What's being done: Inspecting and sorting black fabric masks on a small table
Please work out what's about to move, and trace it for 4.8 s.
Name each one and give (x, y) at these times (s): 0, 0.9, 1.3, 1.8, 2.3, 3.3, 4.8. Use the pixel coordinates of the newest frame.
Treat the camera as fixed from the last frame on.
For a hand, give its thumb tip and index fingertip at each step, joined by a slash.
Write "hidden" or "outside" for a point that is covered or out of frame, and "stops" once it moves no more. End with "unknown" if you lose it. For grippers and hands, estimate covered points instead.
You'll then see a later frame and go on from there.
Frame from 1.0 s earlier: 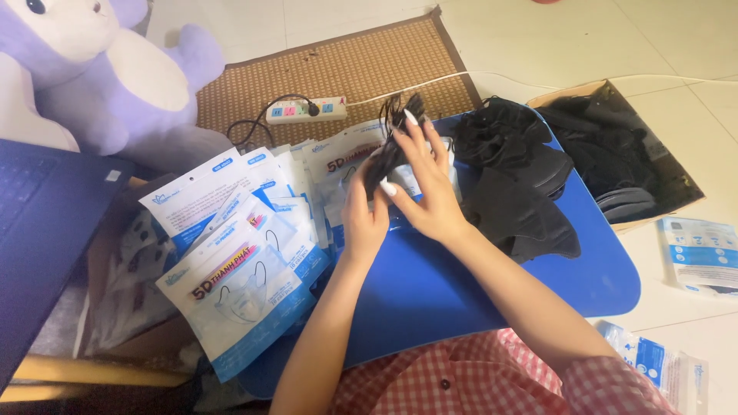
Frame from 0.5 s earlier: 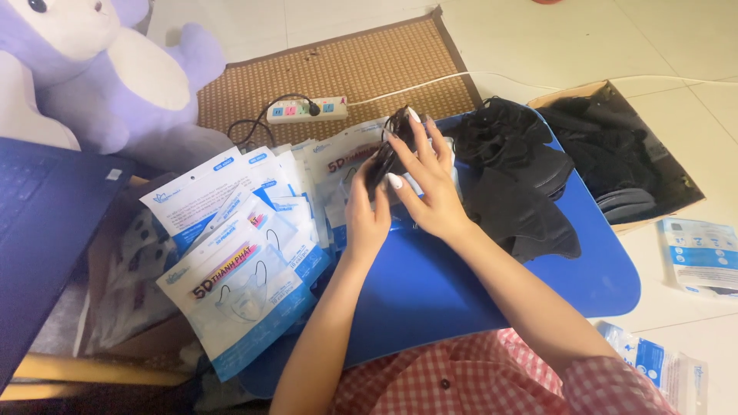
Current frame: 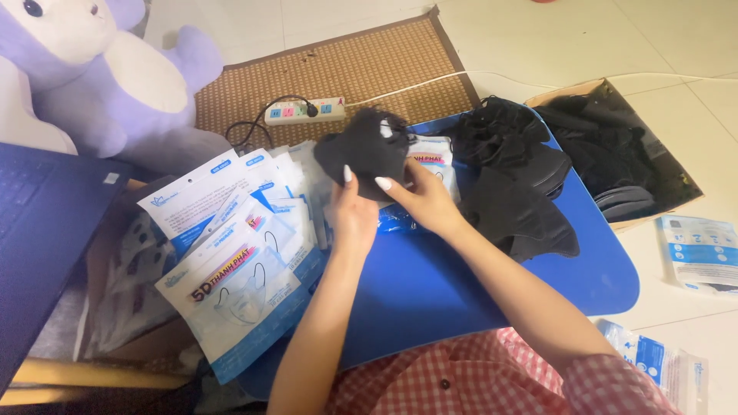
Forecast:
stack of black fabric masks: (364, 156) (355, 171) (357, 165) (366, 174) (367, 173) (365, 154) (364, 150)
left hand: (349, 163)/(345, 144) (305, 164)/(322, 154) (313, 167)/(324, 156) (324, 158)/(340, 152) (327, 159)/(343, 154) (321, 154)/(323, 144) (365, 175)/(361, 149)
right hand: (380, 178)/(388, 171) (378, 190)/(391, 168) (379, 194)/(391, 151) (381, 217)/(384, 177) (380, 216)/(376, 185) (389, 176)/(391, 171) (374, 194)/(373, 150)

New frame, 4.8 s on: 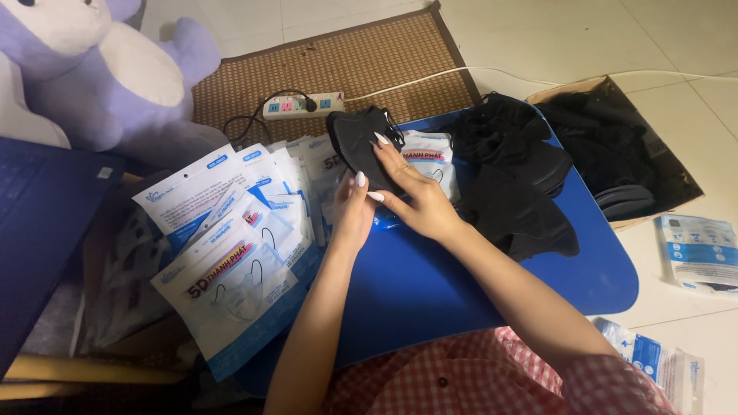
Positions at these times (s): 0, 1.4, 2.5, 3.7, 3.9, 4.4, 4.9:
left hand: (364, 172)/(360, 145) (356, 168)/(366, 145) (347, 162)/(364, 143) (363, 178)/(355, 148) (364, 178)/(355, 146) (360, 174)/(355, 143) (348, 169)/(360, 150)
right hand: (373, 191)/(373, 146) (397, 176)/(386, 147) (397, 183)/(399, 146) (375, 197)/(386, 145) (378, 196)/(385, 147) (416, 172)/(415, 127) (409, 183)/(387, 151)

